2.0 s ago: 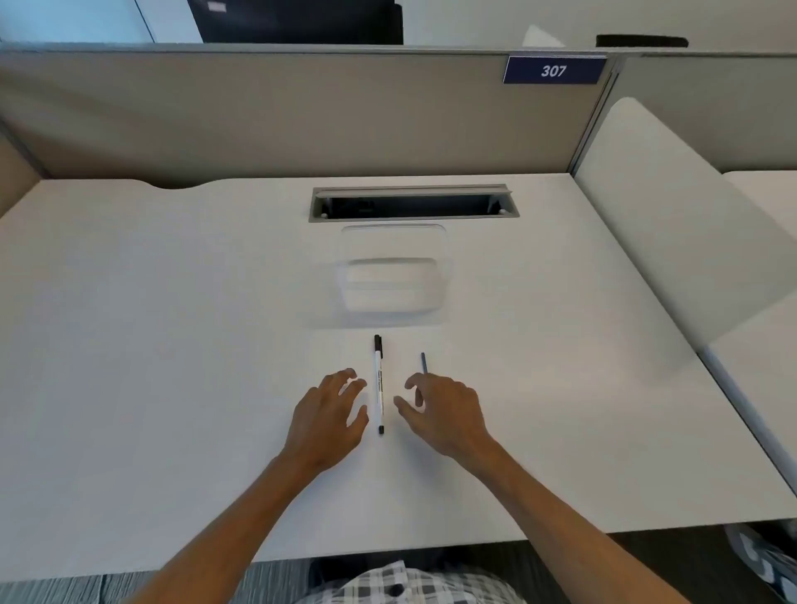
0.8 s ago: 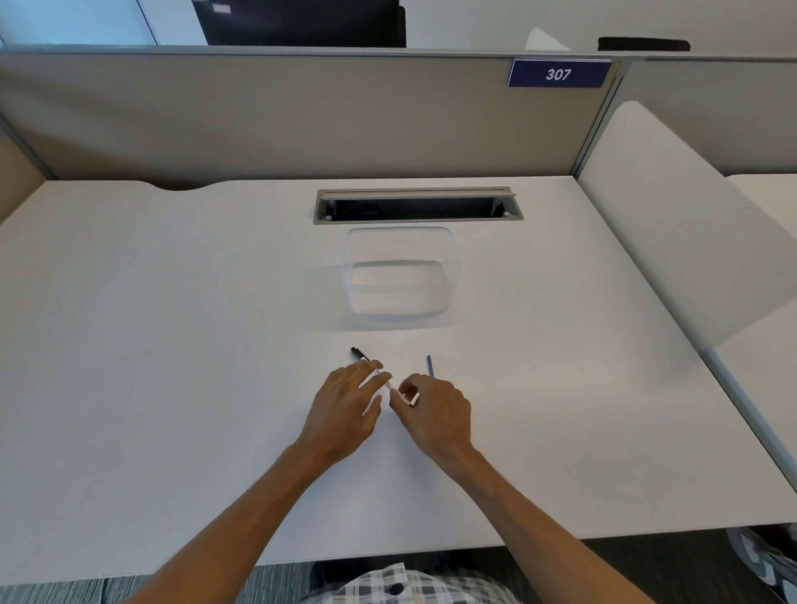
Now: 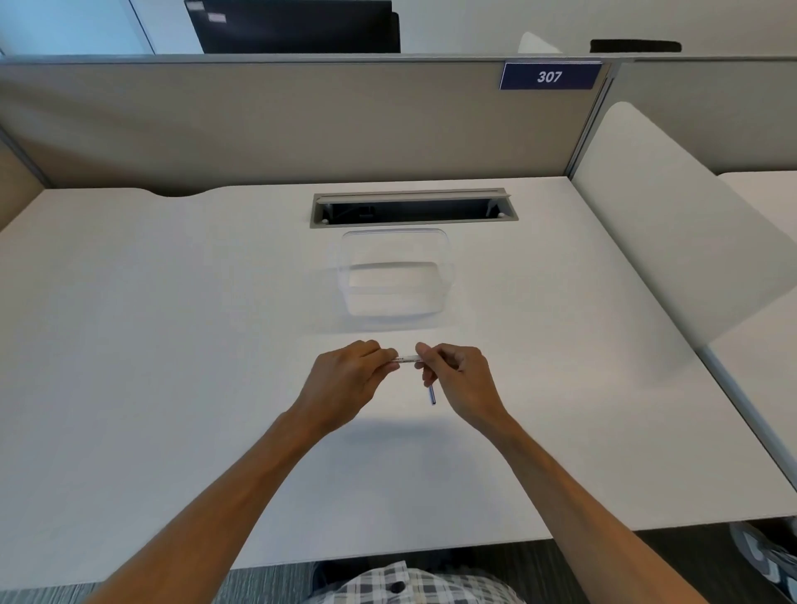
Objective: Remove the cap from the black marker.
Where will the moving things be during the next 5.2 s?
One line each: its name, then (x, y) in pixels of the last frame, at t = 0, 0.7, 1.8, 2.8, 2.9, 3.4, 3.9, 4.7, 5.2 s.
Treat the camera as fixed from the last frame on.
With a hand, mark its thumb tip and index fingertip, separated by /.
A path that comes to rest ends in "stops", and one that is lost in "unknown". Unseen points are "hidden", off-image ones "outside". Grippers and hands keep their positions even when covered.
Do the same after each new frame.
white marker with black cap: (384, 361) (388, 360) (386, 347) (375, 342) (374, 341) (368, 331) (362, 328) stops
left hand: (391, 363)/(394, 358) (396, 364)/(398, 353) (403, 344)/(398, 352) (402, 342)/(393, 346) (398, 341)/(391, 343) (393, 329)/(391, 330) stops
right hand: (421, 343)/(416, 372) (432, 323)/(450, 375) (428, 310)/(453, 357) (427, 309)/(437, 349) (426, 309)/(438, 349) (427, 317)/(432, 344) (432, 314)/(426, 334) (427, 318)/(424, 350) (423, 328)/(419, 333)

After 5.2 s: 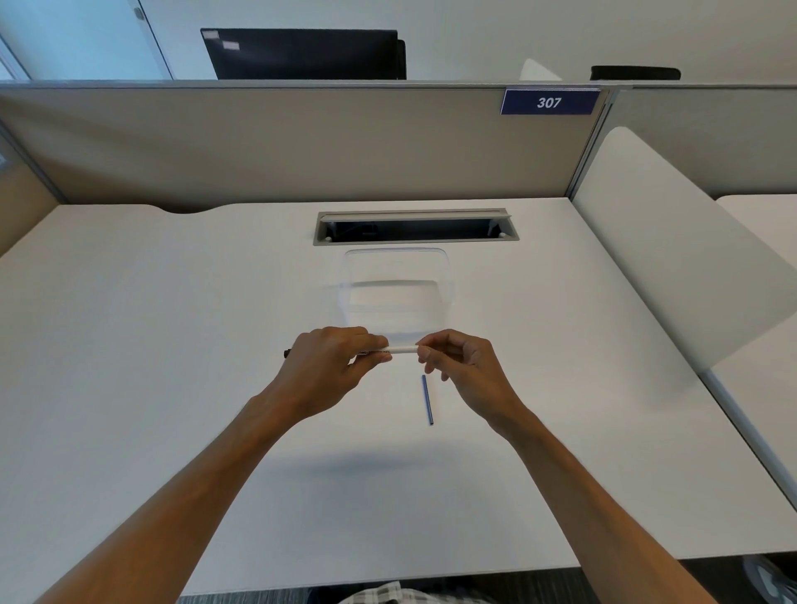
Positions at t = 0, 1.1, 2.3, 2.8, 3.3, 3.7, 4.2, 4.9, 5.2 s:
white marker with black cap: (357, 352) (356, 346) (353, 336) (352, 336) (354, 336) (354, 336) (355, 339) (364, 338) (376, 333)
left hand: (386, 350)/(385, 352) (384, 343)/(384, 344) (379, 335)/(381, 334) (377, 334)/(378, 334) (379, 335)/(379, 335) (379, 335)/(381, 334) (381, 339)/(383, 338) (392, 333)/(394, 338) (391, 327)/(398, 339)
right hand: (420, 349)/(416, 353) (420, 339)/(416, 348) (418, 331)/(414, 339) (415, 324)/(412, 341) (419, 323)/(416, 344) (418, 330)/(417, 330) (415, 336)/(415, 335) (415, 308)/(438, 347) (419, 301)/(435, 338)

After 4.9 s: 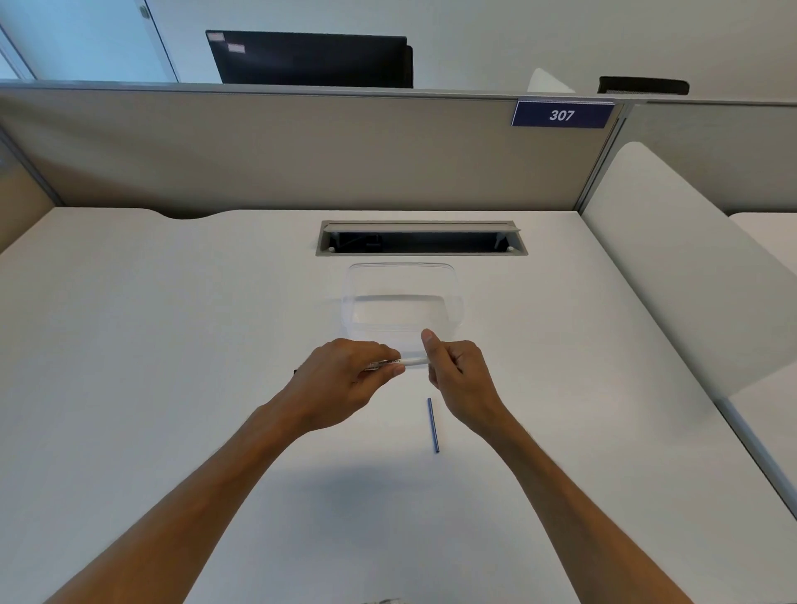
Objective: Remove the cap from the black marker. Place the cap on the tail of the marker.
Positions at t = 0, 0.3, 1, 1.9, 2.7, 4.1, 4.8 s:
white marker with black cap: (370, 366) (383, 362) (374, 354) (371, 350) (369, 345) (341, 344) (345, 344)
left hand: (401, 363)/(402, 367) (400, 357)/(407, 368) (407, 350)/(416, 353) (400, 350)/(404, 339) (395, 343)/(396, 360) (378, 334)/(370, 362) (367, 335)/(369, 361)
right hand: (425, 333)/(449, 378) (429, 328)/(447, 368) (427, 312)/(450, 365) (423, 313)/(446, 367) (416, 308)/(441, 359) (445, 301)/(455, 334) (435, 339)/(437, 331)

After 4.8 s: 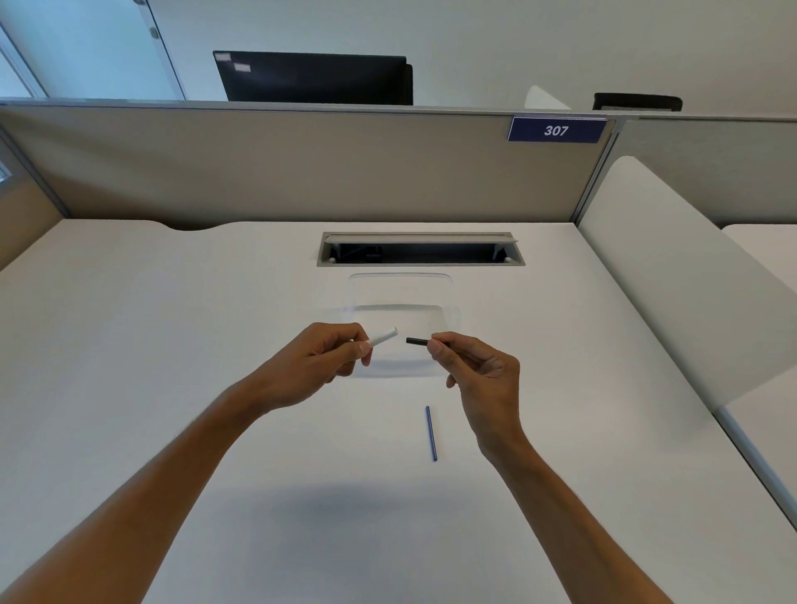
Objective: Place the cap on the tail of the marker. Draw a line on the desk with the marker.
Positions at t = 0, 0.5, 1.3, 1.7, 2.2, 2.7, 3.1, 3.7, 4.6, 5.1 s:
white marker with black cap: (344, 351) (342, 363) (329, 371) (331, 376) (336, 375) (343, 372) (364, 370) (391, 358) (399, 371) (372, 399)
short black end plug: (421, 341) (416, 373) (397, 421) stops
left hand: (365, 342)/(367, 368) (357, 354)/(360, 375) (347, 366)/(352, 385) (350, 369)/(356, 388) (356, 369)/(361, 388) (357, 362)/(362, 379) (360, 334)/(364, 343) (365, 337)/(378, 344) (328, 407)/(323, 384) (318, 425)/(311, 393)
right hand: (432, 346)/(434, 338) (429, 384)/(431, 376) (399, 437)/(406, 437) (403, 434)/(408, 438) (402, 431)/(409, 436) (406, 416)/(409, 421) (380, 382)/(368, 394) (409, 372)/(403, 372) (391, 375)/(389, 376) (369, 404)/(371, 400)

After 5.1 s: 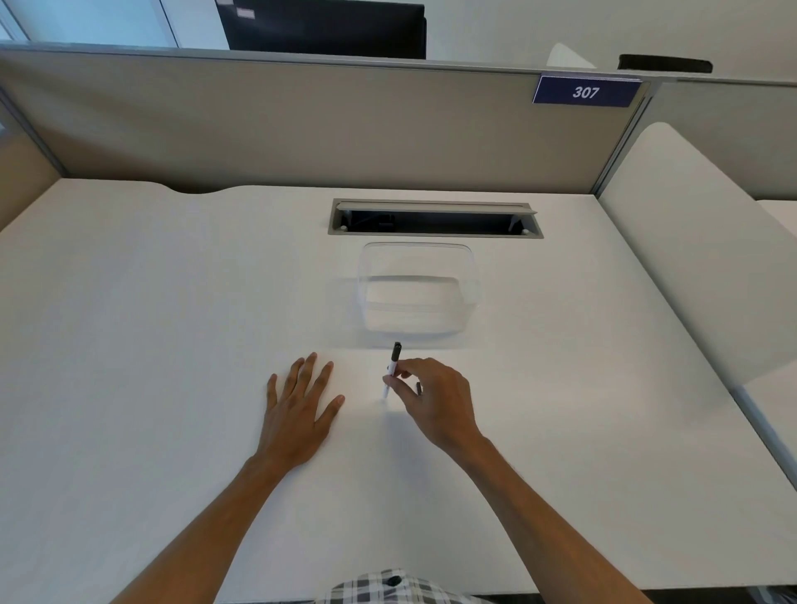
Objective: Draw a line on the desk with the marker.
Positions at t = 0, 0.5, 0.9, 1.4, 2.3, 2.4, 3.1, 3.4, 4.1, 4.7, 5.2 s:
white marker with black cap: (392, 370) (396, 373) (406, 351) (404, 356) (405, 350) (404, 350) (395, 372) (402, 361) (398, 372) (411, 360) (412, 345)
right hand: (390, 375)/(391, 371) (395, 376)/(396, 374) (403, 358)/(401, 356) (402, 362)/(402, 357) (404, 356)/(406, 358) (402, 357)/(405, 360) (397, 377)/(398, 376) (401, 371)/(403, 373) (398, 376)/(402, 379) (408, 368)/(412, 371) (406, 351)/(409, 358)

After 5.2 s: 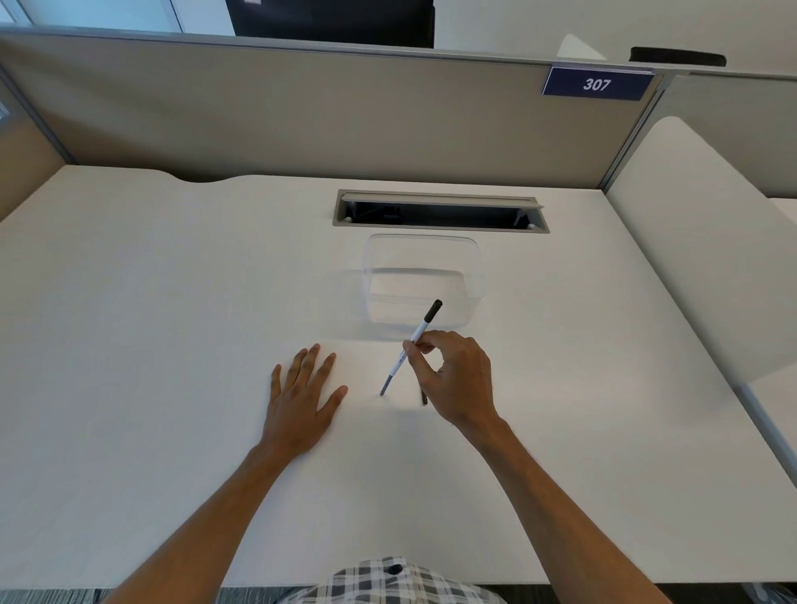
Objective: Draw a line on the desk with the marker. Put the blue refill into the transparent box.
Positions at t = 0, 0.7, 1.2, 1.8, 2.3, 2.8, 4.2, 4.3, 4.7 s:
white marker with black cap: (416, 338) (433, 317) (406, 352) (370, 365) (347, 361) (341, 359) (350, 355) (352, 357) (364, 373)
blue refill: (390, 380) (394, 367) (394, 367) (394, 367) (394, 367) (396, 345) (409, 269) stops
left hand: (339, 388)/(329, 353) (340, 384)/(330, 356) (357, 355)/(348, 323) (360, 368)/(369, 358) (333, 366)/(340, 355) (330, 362)/(336, 355) (335, 360)/(345, 352) (337, 362)/(347, 354) (346, 378)/(357, 369)
right hand: (410, 343)/(413, 350) (425, 323)/(427, 332) (400, 349)/(402, 354) (398, 338)/(389, 358) (405, 366)/(394, 356) (404, 348)/(401, 347) (452, 325)/(450, 321) (458, 347)/(456, 342) (447, 397)/(457, 398)

